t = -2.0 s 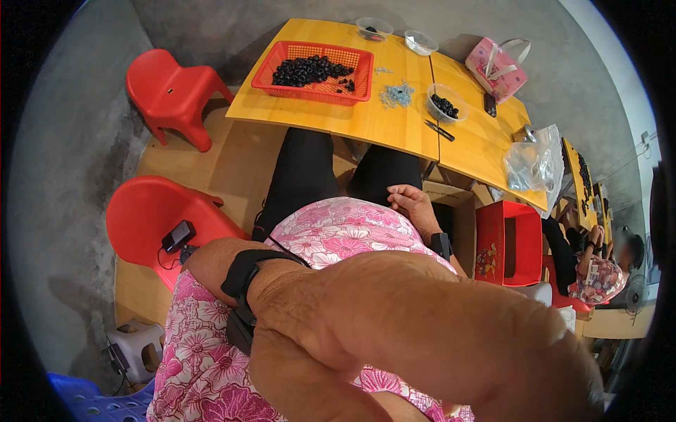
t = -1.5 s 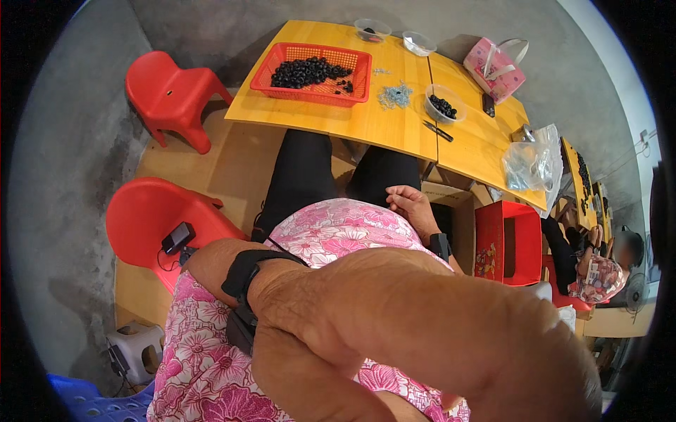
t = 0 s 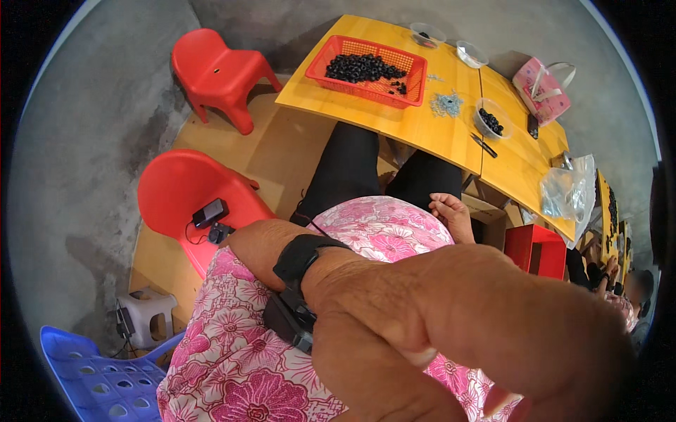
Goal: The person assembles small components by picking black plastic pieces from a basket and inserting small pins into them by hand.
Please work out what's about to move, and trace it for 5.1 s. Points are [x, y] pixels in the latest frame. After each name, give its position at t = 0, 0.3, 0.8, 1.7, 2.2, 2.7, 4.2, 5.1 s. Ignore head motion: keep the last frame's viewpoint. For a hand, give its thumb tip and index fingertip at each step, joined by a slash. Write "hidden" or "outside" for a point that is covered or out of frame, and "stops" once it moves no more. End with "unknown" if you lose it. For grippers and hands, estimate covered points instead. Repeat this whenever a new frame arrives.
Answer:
left hand: [499, 415]/outside [504, 409]/outside [505, 406]/outside outside outside outside [399, 404]/[464, 388] unknown

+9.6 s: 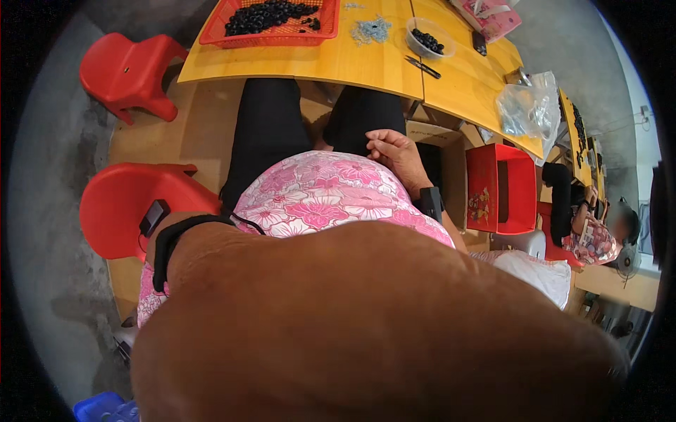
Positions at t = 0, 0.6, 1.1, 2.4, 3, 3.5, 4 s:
black plastic ring: hidden hidden hidden hidden hidden [307, 34] [333, 72]
left hand: [391, 342]/[461, 305] [346, 149]/[442, 159] [307, 74]/[325, 82] [311, 79]/[331, 80] [309, 78]/[331, 79] [296, 76]/[314, 78] [322, 73]/[332, 77]
right hand: [377, 142]/[370, 136] [369, 137]/[362, 134] [346, 42]/[341, 37] [300, 21]/[290, 16] [289, 48]/[278, 44] [310, 41]/[309, 31] [337, 82]/[338, 69]

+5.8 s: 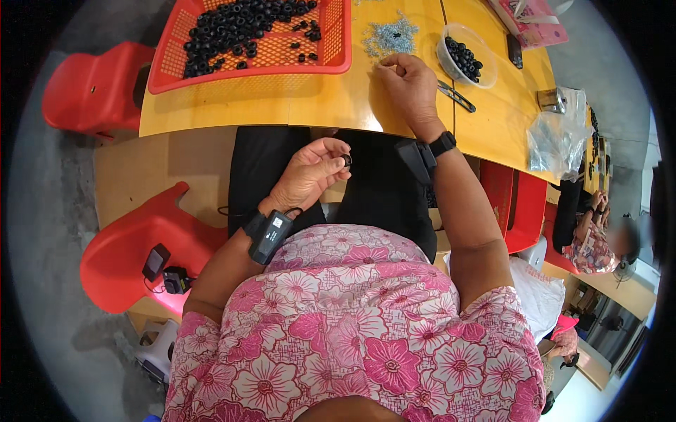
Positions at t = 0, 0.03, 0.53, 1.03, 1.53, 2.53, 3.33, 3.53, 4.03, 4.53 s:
right hand: [381, 69]/[387, 69] [378, 70]/[385, 68] [387, 72]/[390, 72] [387, 69]/[389, 68] [388, 68]/[391, 67] [389, 68]/[388, 66] [395, 67]/[394, 66] [397, 68]/[399, 66] [398, 68]/[398, 68] [403, 67]/[403, 66]

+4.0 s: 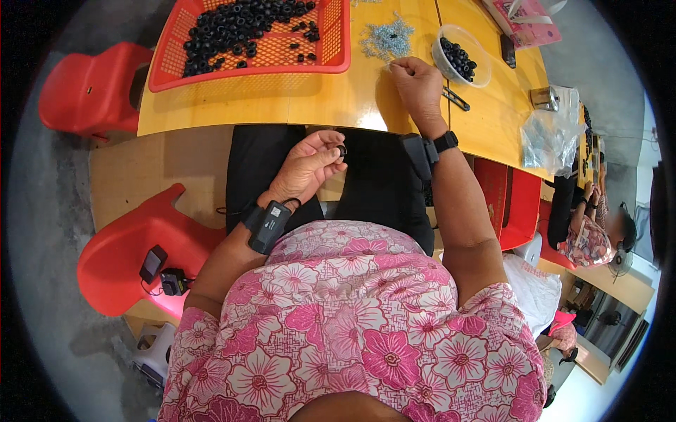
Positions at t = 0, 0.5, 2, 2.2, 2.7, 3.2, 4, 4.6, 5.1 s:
black plastic ring: [341, 151] hidden [360, 84] [359, 80] [358, 79] [354, 79] [351, 74] stops

